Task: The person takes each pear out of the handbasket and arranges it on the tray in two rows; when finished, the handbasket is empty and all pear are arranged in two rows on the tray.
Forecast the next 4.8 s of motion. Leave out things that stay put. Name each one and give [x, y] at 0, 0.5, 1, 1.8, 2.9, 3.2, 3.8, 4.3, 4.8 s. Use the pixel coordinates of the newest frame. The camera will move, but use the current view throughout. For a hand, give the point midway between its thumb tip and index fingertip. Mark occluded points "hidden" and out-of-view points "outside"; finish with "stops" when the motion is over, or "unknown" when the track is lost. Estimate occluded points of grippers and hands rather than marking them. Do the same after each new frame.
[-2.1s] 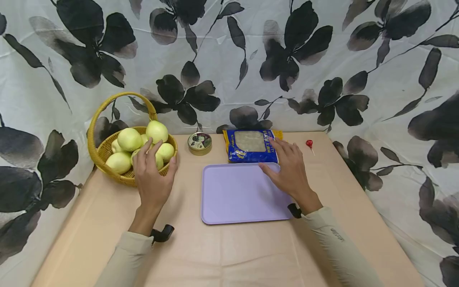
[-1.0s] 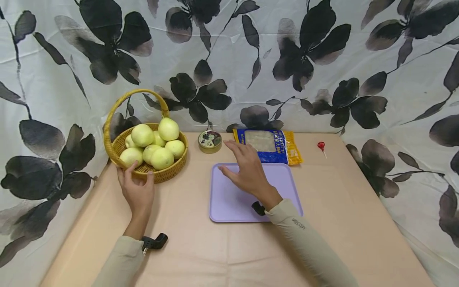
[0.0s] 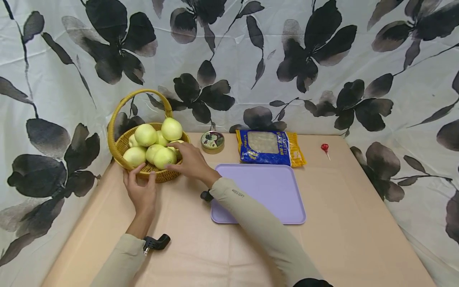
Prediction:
pale green pear: [164, 158] [164, 158] [176, 153] [218, 165] [221, 167] stops
right hand: [163, 157] [158, 157] [172, 152] [217, 167] [209, 157] [194, 146] [174, 131] [166, 126] [166, 129]

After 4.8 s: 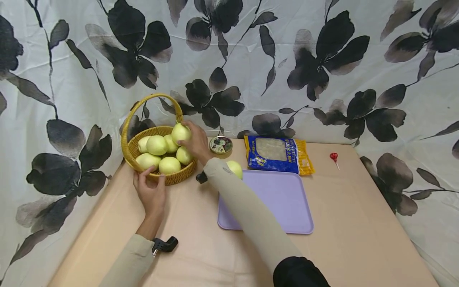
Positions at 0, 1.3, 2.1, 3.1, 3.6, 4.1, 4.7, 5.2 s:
pale green pear: [181, 135] [221, 143] [254, 168] [260, 173] [256, 173] stops
right hand: [177, 132] [219, 141] [254, 166] [260, 170] [256, 171] [250, 160] [200, 150] [182, 149]

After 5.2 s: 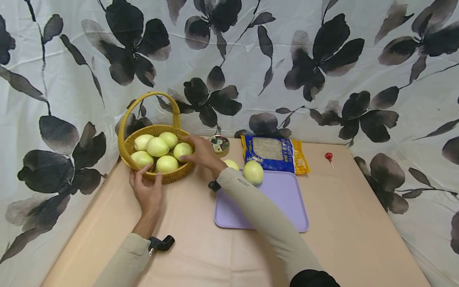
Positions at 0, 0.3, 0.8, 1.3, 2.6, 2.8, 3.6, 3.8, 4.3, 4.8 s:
pale green pear: [183, 152] [182, 152] [181, 152] [182, 149] [219, 148] [229, 151] [270, 161] [274, 165] [274, 173] [275, 176]
right hand: [179, 148] [175, 150] [176, 151] [178, 146] [216, 147] [228, 149] [271, 159] [275, 162] [275, 173] [277, 176]

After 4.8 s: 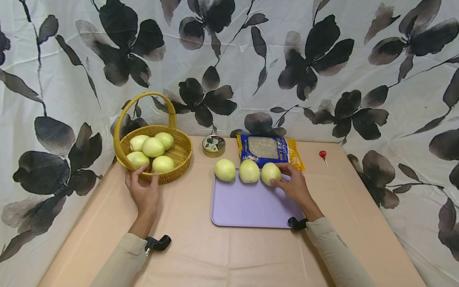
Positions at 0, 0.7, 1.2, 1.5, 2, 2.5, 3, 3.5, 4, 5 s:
pale green pear: [270, 174] [270, 173] [279, 173] [284, 174] [273, 174] stops
right hand: [273, 174] [275, 172] [274, 165] [283, 169] [276, 170] [274, 172] [277, 170] [258, 159] [225, 154] [167, 155]

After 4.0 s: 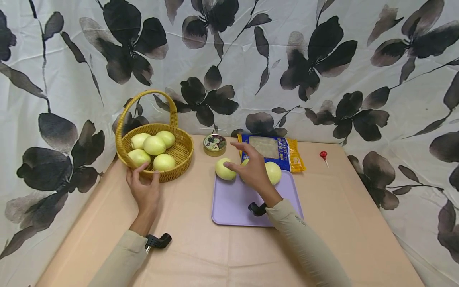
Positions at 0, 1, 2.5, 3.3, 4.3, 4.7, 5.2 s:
pale green pear: [164, 163] [164, 163] [164, 158] [168, 153] [210, 153] [228, 158] [257, 161]
right hand: [227, 154] [168, 154] [162, 154] [167, 150] [211, 151] [230, 155] [260, 159]

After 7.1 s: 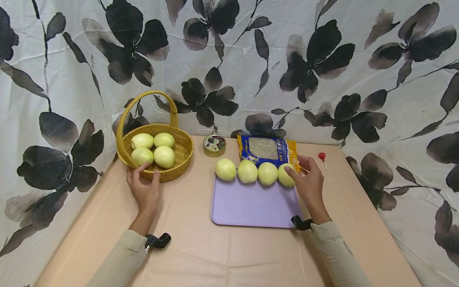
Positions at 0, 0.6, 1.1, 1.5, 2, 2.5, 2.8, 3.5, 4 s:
pale green pear: [164, 156] [164, 156] [164, 156] [164, 156] [164, 156] [163, 156] [162, 157] [166, 152] [181, 154]
right hand: [292, 162] [256, 147] [218, 144] [189, 148] [164, 151] [156, 151] [157, 155] [162, 149] [178, 152]

